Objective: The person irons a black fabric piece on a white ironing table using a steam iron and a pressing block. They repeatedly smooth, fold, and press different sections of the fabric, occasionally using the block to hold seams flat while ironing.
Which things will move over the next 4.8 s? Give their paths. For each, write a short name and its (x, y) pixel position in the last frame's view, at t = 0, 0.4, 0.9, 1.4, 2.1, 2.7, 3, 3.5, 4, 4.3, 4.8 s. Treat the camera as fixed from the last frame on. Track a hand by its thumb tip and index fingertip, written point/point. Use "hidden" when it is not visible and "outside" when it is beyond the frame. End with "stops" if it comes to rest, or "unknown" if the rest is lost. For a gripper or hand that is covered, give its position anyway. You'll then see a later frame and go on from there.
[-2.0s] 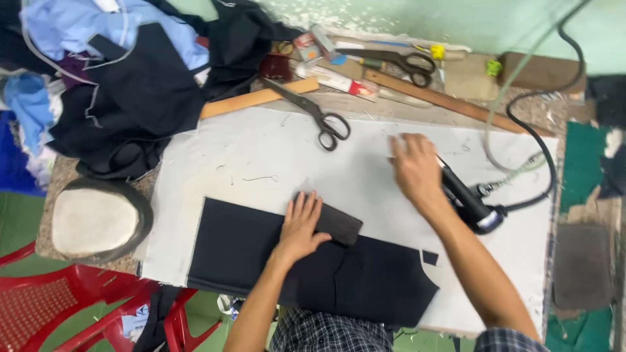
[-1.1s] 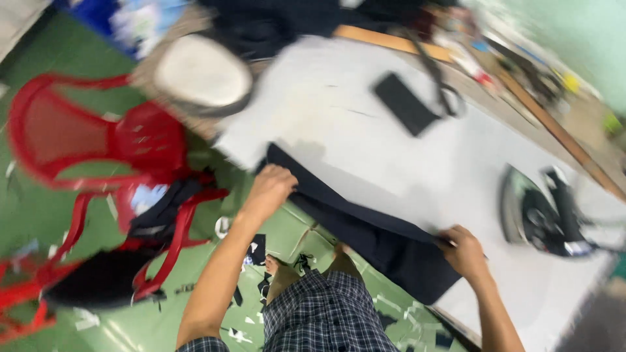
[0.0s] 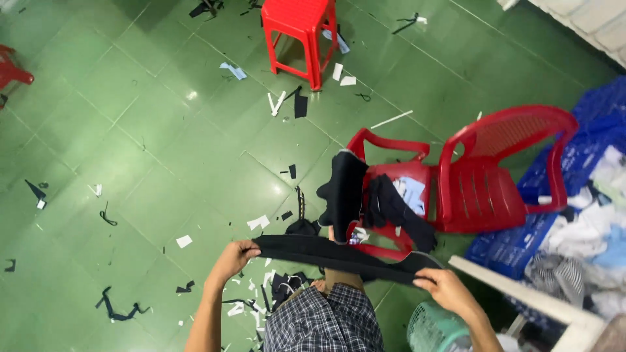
black fabric piece, long folded panel: (337, 256) (353, 212) (326, 217) (326, 217) hidden hidden hidden hidden hidden hidden hidden
left hand: (261, 251)/(259, 255) (286, 178)/(283, 175) (337, 260)/(343, 244) outside outside outside outside outside outside outside outside
right hand: (416, 282)/(415, 282) (423, 184)/(425, 179) (416, 305)/(421, 301) outside outside outside outside outside outside outside outside

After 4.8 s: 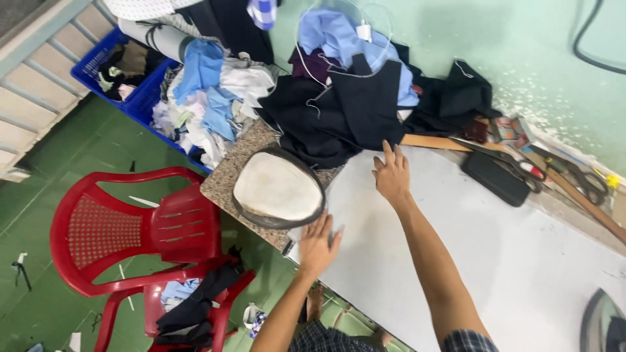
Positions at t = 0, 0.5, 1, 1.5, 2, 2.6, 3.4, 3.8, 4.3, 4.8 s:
black fabric piece with white stitched edges: (364, 106) (392, 201) (440, 291) (518, 347) outside (439, 254) (423, 283) (431, 290) (408, 267) (408, 267)
left hand: (342, 234)/(333, 216) (347, 239)/(331, 228) (351, 244)/(347, 232) outside outside (402, 284)/(402, 272) (329, 260)/(345, 245) (406, 279)/(409, 258) (406, 258)/(406, 236) outside
right hand: (374, 173)/(376, 159) (439, 264)/(443, 261) (502, 338)/(537, 341) outside outside (499, 297)/(502, 283) outside outside/(505, 342) (477, 321)/(493, 306) outside

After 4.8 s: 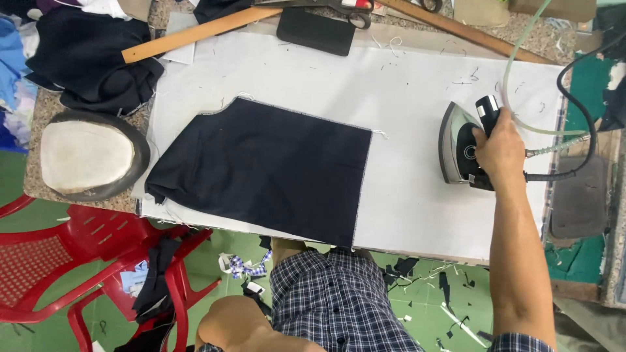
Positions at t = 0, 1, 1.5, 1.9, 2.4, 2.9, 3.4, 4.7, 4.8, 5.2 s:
steam iron with black handle: (471, 147) (467, 169) (476, 165) (481, 150) stops
black fabric piece with white stitched edges: (269, 171) (269, 171) (269, 171) (269, 171) (269, 171) (269, 171) (271, 173) outside stops
larger black garment piece with white seams: (93, 61) (93, 61) (93, 61) (93, 61) (93, 61) (93, 61) (93, 61) (93, 61) (93, 61) (172, 78)
left hand: outside/(353, 349) (342, 188)/(329, 157) (341, 187)/(329, 157) (341, 187)/(329, 158) (334, 162)/(332, 144) (335, 157)/(336, 140) (292, 162)/(280, 140) (168, 165)/(159, 155) (169, 165)/(161, 156) (185, 165)/(177, 159)
right hand: (478, 130)/(501, 115) (474, 155)/(492, 154) (481, 147)/(502, 146) (485, 134)/(510, 130) (369, 167)/(371, 157) (360, 164)/(363, 150) (393, 149)/(395, 149) (115, 71)/(90, 38) (116, 94)/(83, 72) (253, 71)/(243, 59)

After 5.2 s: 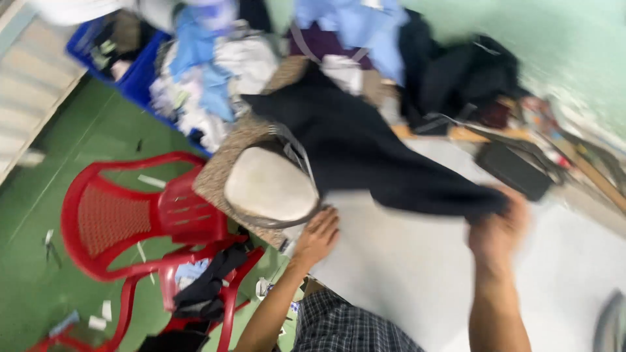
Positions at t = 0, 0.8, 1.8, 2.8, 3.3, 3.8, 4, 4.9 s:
steam iron with black handle: (611, 325) outside outside stops
larger black garment piece with white seams: (367, 152) (464, 301) (470, 321) (472, 267) (468, 249) stops
left hand: (343, 230)/(341, 223) (458, 341)/(459, 329) (359, 272)/(372, 261) (483, 268)/(509, 249) (445, 281)/(448, 258) (433, 250)/(437, 225) (441, 302)/(450, 277) outside/(484, 351)
right hand: (461, 192)/(462, 182) outside outside outside outside/(540, 345) (521, 321)/(536, 309) outside/(524, 349) (485, 351)/outside

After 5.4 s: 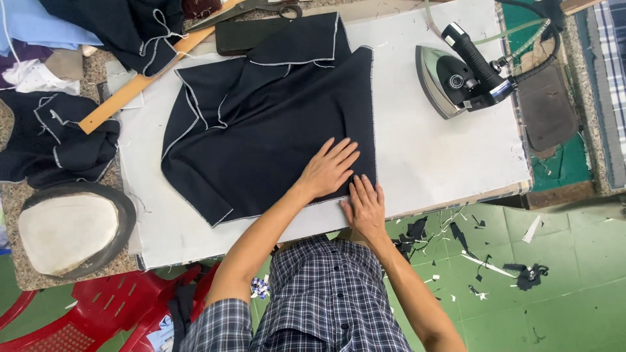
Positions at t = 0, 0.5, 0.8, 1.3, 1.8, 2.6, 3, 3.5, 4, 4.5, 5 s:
steam iron with black handle: (460, 76) (460, 76) (460, 76) (459, 76) (365, 184) (361, 190) (363, 194) (358, 191) (357, 190) (357, 186) (362, 187)
left hand: (354, 171)/(360, 152) (352, 163)/(357, 142) (344, 165)/(346, 143) (301, 217)/(284, 201) (312, 213)/(295, 192) (295, 231)/(276, 225) (231, 236)/(226, 235) (161, 215)/(157, 217) (253, 226)/(235, 220) (247, 136)/(241, 128) (247, 49)/(254, 21)
right hand: (341, 200)/(349, 185) (374, 206)/(374, 192) (453, 101)/(485, 69) (455, 46)/(460, 47) (360, 193)/(360, 170) (348, 197)/(351, 174) (347, 201)/(348, 179) (350, 203)/(350, 178) (349, 206)/(343, 179) (347, 205)/(346, 182) (368, 197)/(356, 187)

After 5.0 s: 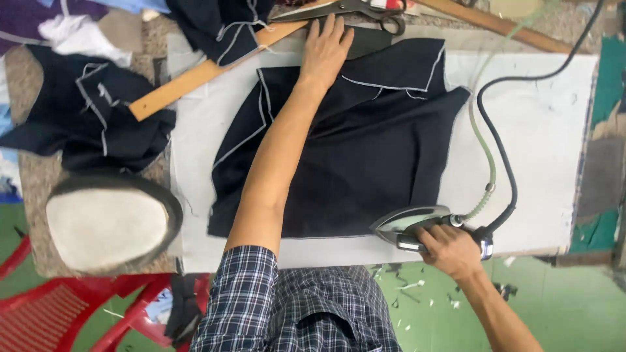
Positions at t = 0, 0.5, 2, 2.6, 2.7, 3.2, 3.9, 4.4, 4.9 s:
steam iron with black handle: (423, 231) (423, 229) (423, 241) (421, 246) (413, 246) (363, 249) (332, 250) (345, 246) (323, 241)
dark rectangular pressing block: (354, 42) (334, 45) (448, 296) (487, 250) (479, 239) (437, 217) (432, 221) (434, 224) (428, 240)
left hand: (330, 54)/(350, 27) (323, 68)/(328, 35) (465, 300)/(441, 289) (498, 261)/(494, 253) (488, 249)/(492, 239) (442, 226)/(457, 216) (454, 244)/(449, 214) (455, 240)/(450, 213) (420, 256)/(416, 251)
right hand: (426, 242)/(419, 231) (430, 244)/(422, 231) (409, 242)/(410, 220) (408, 250)/(406, 226) (397, 252)/(396, 227) (347, 255)/(346, 231) (316, 253)/(319, 230) (326, 252)/(319, 228) (306, 244)/(310, 222)

